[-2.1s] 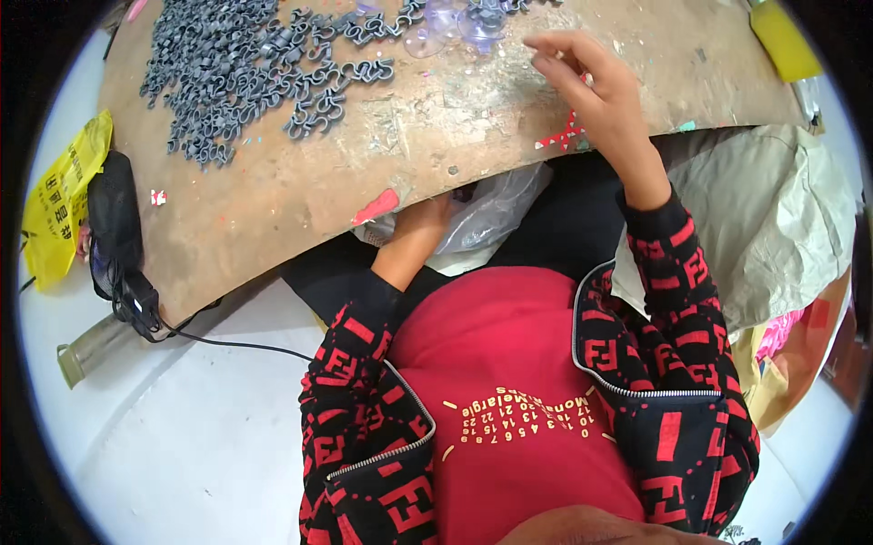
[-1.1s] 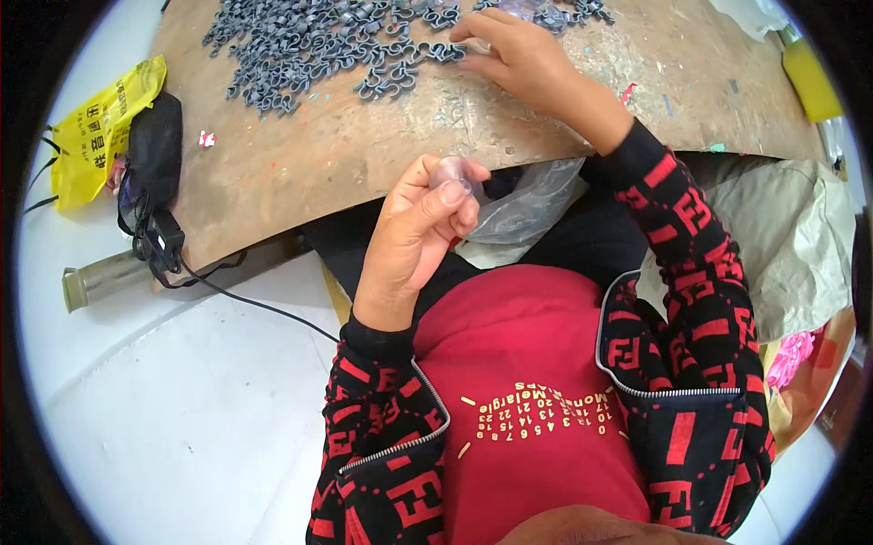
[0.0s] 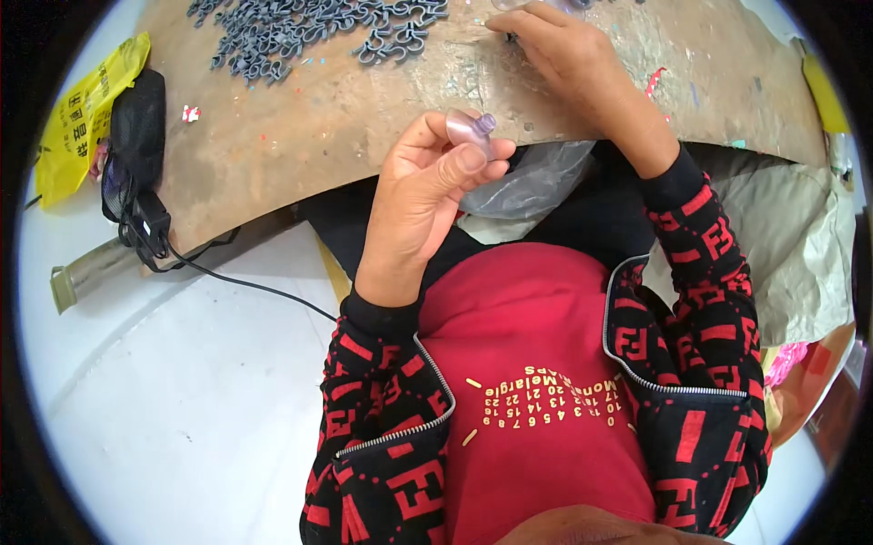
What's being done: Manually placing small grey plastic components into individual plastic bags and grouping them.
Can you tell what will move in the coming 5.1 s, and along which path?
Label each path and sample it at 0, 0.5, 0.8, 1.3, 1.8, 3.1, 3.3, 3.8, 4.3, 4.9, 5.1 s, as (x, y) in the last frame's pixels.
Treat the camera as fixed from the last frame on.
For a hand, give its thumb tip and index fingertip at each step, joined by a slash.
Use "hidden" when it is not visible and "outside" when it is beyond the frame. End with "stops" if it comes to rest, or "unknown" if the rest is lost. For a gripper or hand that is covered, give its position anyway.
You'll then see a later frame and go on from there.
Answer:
translucent purple suction cup: (471, 132) (504, 142) (508, 146) (519, 156) (515, 160) (521, 180) (524, 162) (489, 103) (497, 78) (506, 82) (495, 77)
grey plastic clip: (511, 35) (549, 106) (537, 126) (540, 140) (532, 144) (529, 157) (533, 147) (515, 90) (518, 83) (526, 82) (512, 79)
left hand: (471, 145)/(467, 134) (516, 169)/(493, 157) (518, 166)/(490, 137) (495, 149)/(513, 130) (512, 157)/(509, 148) (513, 171)/(519, 175) (516, 158)/(525, 156) (492, 118)/(491, 85) (503, 95)/(489, 75) (503, 92)/(497, 77) (501, 90)/(495, 70)
right hand: (519, 40)/(506, 27) (556, 113)/(537, 79) (549, 141)/(530, 103) (553, 152)/(544, 117) (550, 149)/(541, 121) (554, 175)/(546, 158) (562, 178)/(551, 159) (541, 103)/(526, 75) (526, 87)/(514, 65) stops

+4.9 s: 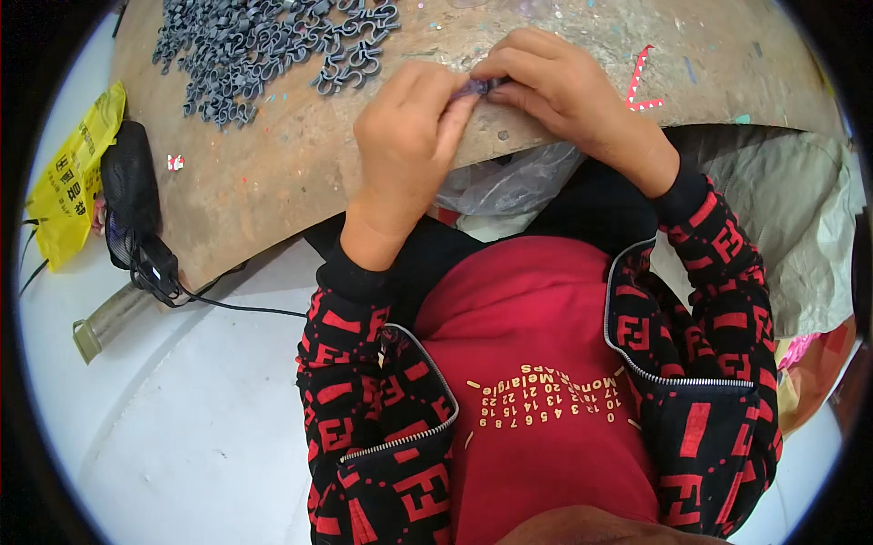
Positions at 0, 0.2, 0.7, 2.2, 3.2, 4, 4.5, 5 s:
translucent purple suction cup: (471, 89) (458, 85) (466, 84) (490, 104) (523, 173) hidden hidden hidden
translucent purple suction cup: hidden hidden hidden hidden hidden outside outside (360, 150)
clear plastic bag: (505, 185) (505, 185) (505, 185) (505, 185) (480, 175) (504, 168) (514, 191) (514, 191)
left hand: (469, 100)/(459, 86) (467, 97)/(457, 78) (463, 97)/(462, 77) (478, 114)/(477, 103) (504, 204)/(516, 189) (510, 219)/(520, 195) (517, 212)/(521, 180) (383, 161)/(358, 122)
right hand: (500, 89)/(484, 71) (494, 86)/(482, 67) (488, 85)/(477, 64) (501, 103)/(496, 84) (544, 187)/(537, 168) (533, 17)/(524, 1) outside (393, 71)/(389, 57)

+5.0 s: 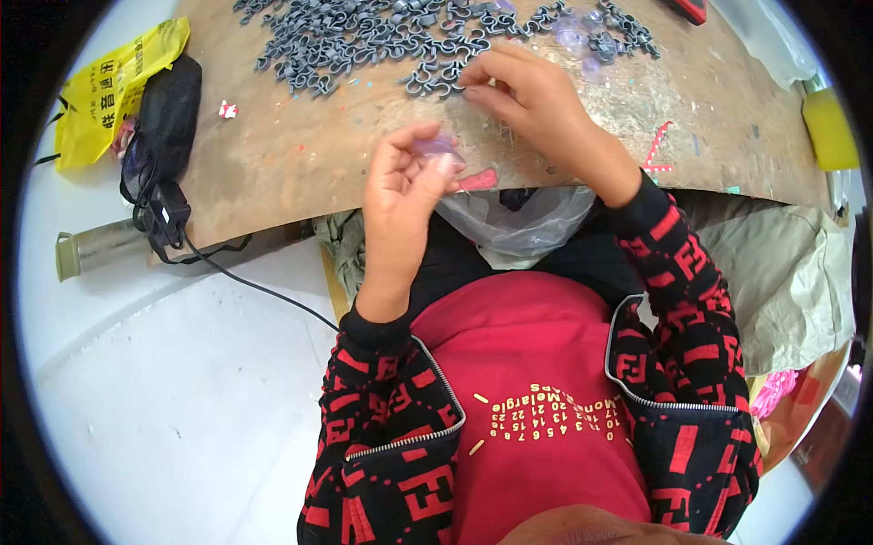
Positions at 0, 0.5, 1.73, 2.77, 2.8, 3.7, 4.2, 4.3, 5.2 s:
translucent purple suction cup: (436, 150) (476, 154) (535, 189) (542, 188) (541, 187) (550, 202) (547, 202) (556, 205) (541, 163)
grey plastic clip: (458, 89) (510, 103) (566, 167) (591, 167) (587, 171) (564, 190) (572, 189) (576, 191) (552, 160)
left hand: (456, 164)/(439, 126) (478, 161)/(477, 133) (532, 190)/(538, 179) (543, 186)/(558, 184) (542, 186)/(557, 184) (538, 199)/(545, 192) (533, 212)/(543, 205) (532, 203)/(545, 200) (529, 173)/(541, 151)
right hand: (475, 95)/(475, 83) (523, 123)/(525, 120) (578, 176)/(567, 159) (599, 170)/(594, 141) (595, 175)/(589, 146) (579, 187)/(577, 189) (569, 198)/(572, 187) (570, 196)/(570, 188) (561, 162)/(559, 148)

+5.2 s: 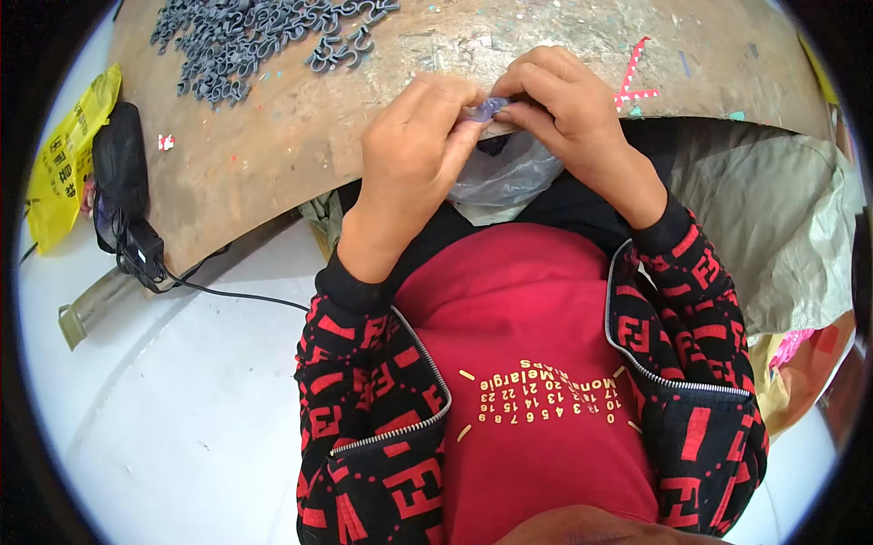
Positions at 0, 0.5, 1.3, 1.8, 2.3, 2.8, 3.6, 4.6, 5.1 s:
translucent purple suction cup: (482, 110) (483, 109) (471, 100) (487, 105) (481, 107) (489, 105) (486, 157) hidden hidden
grey plastic clip: (501, 102) (495, 103) (496, 99) (505, 97) (497, 104) (501, 103) (511, 146) hidden hidden
translucent purple suction cup: hidden hidden hidden hidden hidden hidden hidden (513, 67) (386, 115)
left hand: (472, 124)/(476, 97) (476, 118)/(475, 102) (475, 109)/(466, 95) (484, 110)/(479, 102) (477, 113)/(478, 101) (479, 116)/(478, 99) (481, 168)/(479, 147) (520, 160)/(521, 102) (417, 126)/(385, 76)
right hand: (513, 102)/(506, 87) (512, 104)/(501, 85) (508, 105)/(490, 84) (511, 100)/(501, 79) (509, 109)/(504, 89) (511, 107)/(509, 88) (550, 125)/(544, 88) (546, 52)/(545, 40) outside

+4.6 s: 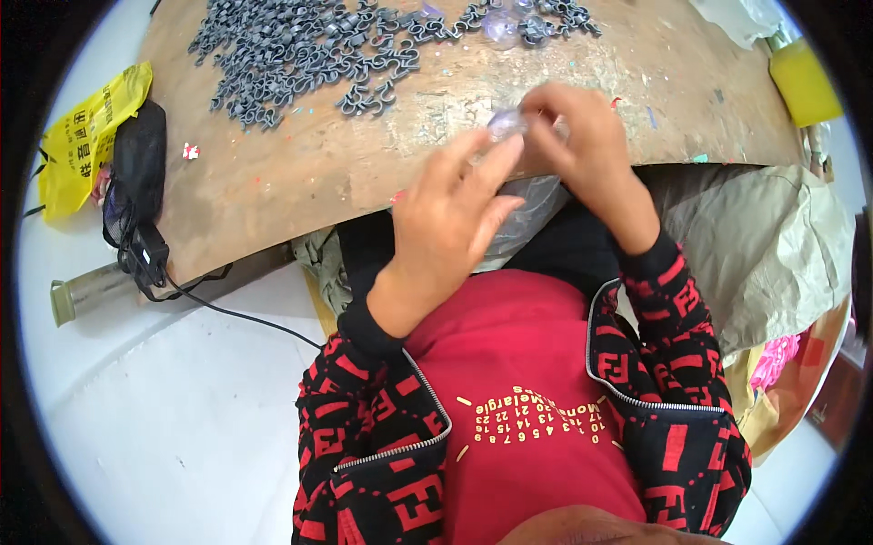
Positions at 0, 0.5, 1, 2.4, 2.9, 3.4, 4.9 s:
translucent purple suction cup: (506, 125) (402, 159) (407, 163) (478, 157) (459, 146) (480, 167) (492, 184)
grey plastic clip: hidden hidden (584, 45) hidden (508, 146) (509, 159) (504, 172)
left hand: (510, 204)/(512, 153) (426, 170)/(404, 125) (407, 160)/(407, 138) (464, 151)/(466, 142) (449, 148)/(461, 120) (484, 164)/(478, 151) (483, 187)/(482, 179)
right hand: (534, 113)/(534, 103) (539, 47)/(538, 32) (573, 50)/(575, 36) (510, 150)/(496, 138) (512, 157)/(507, 130) (518, 170)/(510, 139) (514, 180)/(511, 161)

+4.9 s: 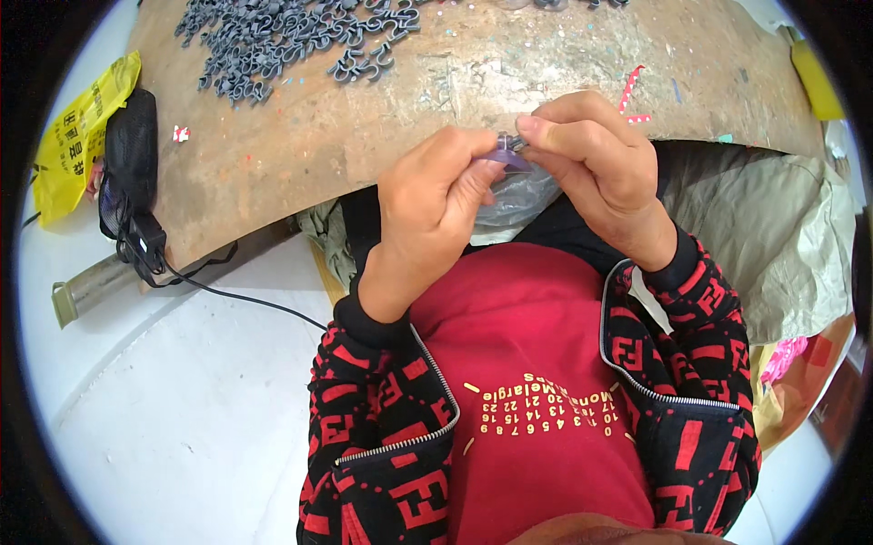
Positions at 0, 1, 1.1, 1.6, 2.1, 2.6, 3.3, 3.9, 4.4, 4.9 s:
translucent purple suction cup: (505, 154) (487, 118) (489, 117) (488, 117) (493, 120) hidden hidden hidden hidden hidden
grey plastic clip: (518, 140) (502, 110) (503, 110) (507, 112) (502, 115) hidden hidden hidden hidden hidden
translucent purple suction cup: hidden hidden hidden hidden hidden hidden hidden outside outside (552, 33)
clear plastic bag: (511, 202) (511, 202) (511, 202) (511, 202) (511, 202) (511, 202) (485, 191) (503, 186) (526, 192) (526, 192)
left hand: (495, 157)/(494, 148) (477, 123)/(485, 97) (488, 138)/(489, 101) (472, 125)/(486, 104) (485, 125)/(491, 108) (488, 135)/(493, 118) (471, 208)/(482, 200) (480, 226)/(492, 207) (499, 206)/(511, 185) (491, 172)/(498, 145)
right hand: (529, 150)/(526, 128) (513, 118)/(506, 97) (513, 119)/(508, 98) (517, 117)/(509, 98) (515, 111)/(512, 94) (516, 119)/(507, 99) (546, 181)/(538, 166) (568, 16)/outside outside (553, 44)/(549, 22)

